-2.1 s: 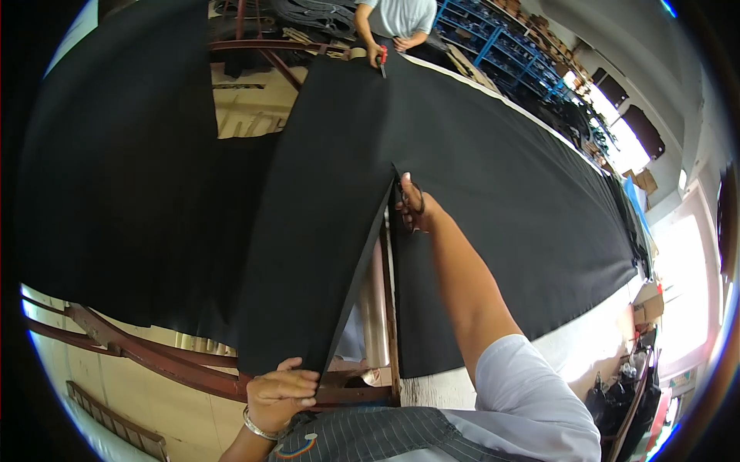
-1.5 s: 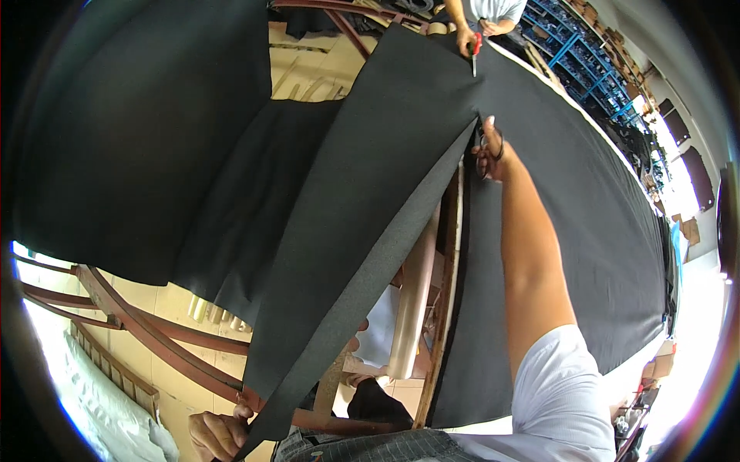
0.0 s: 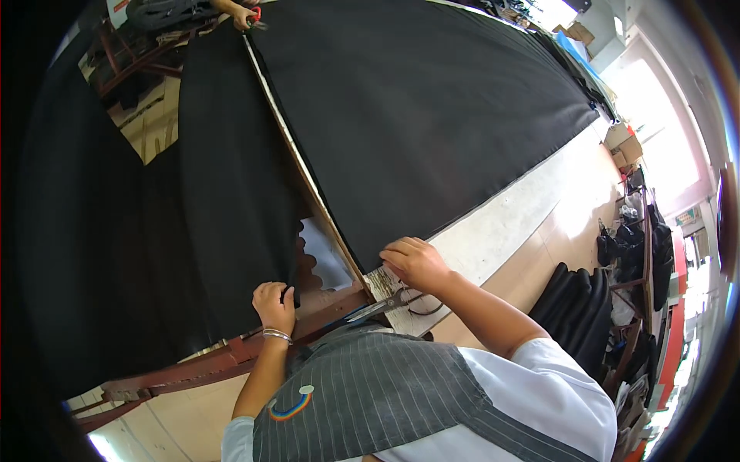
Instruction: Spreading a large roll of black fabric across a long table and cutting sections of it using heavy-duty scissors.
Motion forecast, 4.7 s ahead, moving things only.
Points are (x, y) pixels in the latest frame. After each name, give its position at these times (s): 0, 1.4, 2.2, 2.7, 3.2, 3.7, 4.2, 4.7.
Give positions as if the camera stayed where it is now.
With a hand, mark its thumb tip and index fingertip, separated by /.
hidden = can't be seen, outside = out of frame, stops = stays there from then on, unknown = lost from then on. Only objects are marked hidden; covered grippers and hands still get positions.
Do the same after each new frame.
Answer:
long black fabric sheet: (173, 231) (184, 165) (472, 62) (491, 45) (512, 56) (539, 64) (563, 74) (583, 84)
left hand: (291, 290)/(285, 288) (253, 285)/(242, 282) (484, 87)/(468, 84) (490, 106)/(477, 105) (511, 132)/(502, 135) (539, 124)/(533, 124) (562, 110)/(559, 110) (581, 110)/(578, 109)
right hand: (389, 267)/(387, 258) (409, 200)/(415, 180) (551, 272)/(550, 270) (535, 324)/(531, 332) (575, 272)/(574, 277) (592, 211)/(591, 213) (586, 252)/(585, 256) (616, 188)/(615, 189)

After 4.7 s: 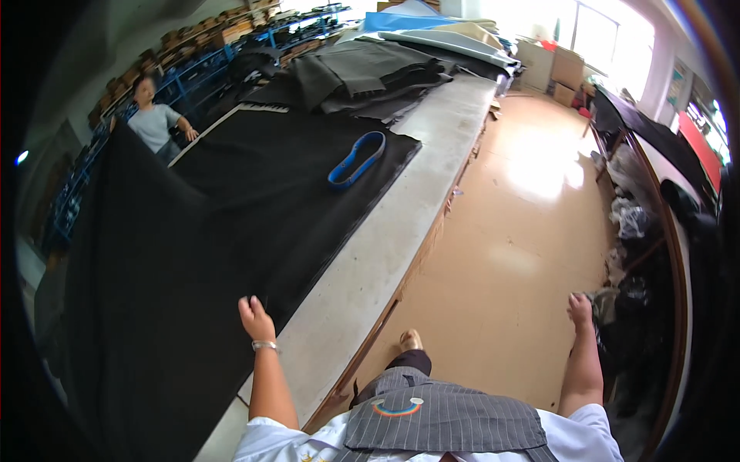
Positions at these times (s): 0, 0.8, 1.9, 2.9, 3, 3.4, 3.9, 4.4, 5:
long black fabric sheet: (139, 300) (287, 168) (271, 241) (291, 194) (294, 185) (286, 203) (283, 203) (288, 194) (280, 179)
blue sole-shaped cutting die: (357, 159) hidden (444, 123) stops
left hand: (253, 297)/(250, 298) (364, 161)/(357, 158) (247, 351)/(246, 359) (174, 341)/(181, 345) (193, 349)/(203, 349) (254, 345)/(259, 365) (258, 346)/(262, 363) (260, 344)/(248, 373) (389, 196)/(373, 187)
right hand: (571, 294)/(569, 297) (376, 176)/(368, 168) (443, 144)/(441, 137) (376, 98)/(371, 93) (388, 110)/(384, 104) (405, 154)/(407, 152) (406, 158)/(407, 155) (406, 161)/(409, 155) (453, 144)/(455, 139)

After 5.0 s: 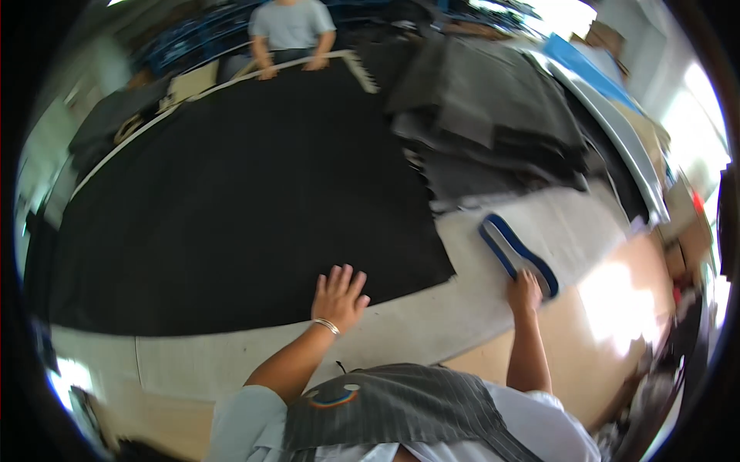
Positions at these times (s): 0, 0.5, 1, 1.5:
blue sole-shaped cutting die: (518, 254) (374, 230) (324, 250) hidden
left hand: (364, 299)/(358, 274) (386, 318)/(371, 291) (308, 372)/(291, 349) (215, 418)/(203, 409)
right hand: (509, 279)/(517, 274) (412, 250)/(417, 240) (352, 257)/(356, 247) (194, 354)/(184, 343)

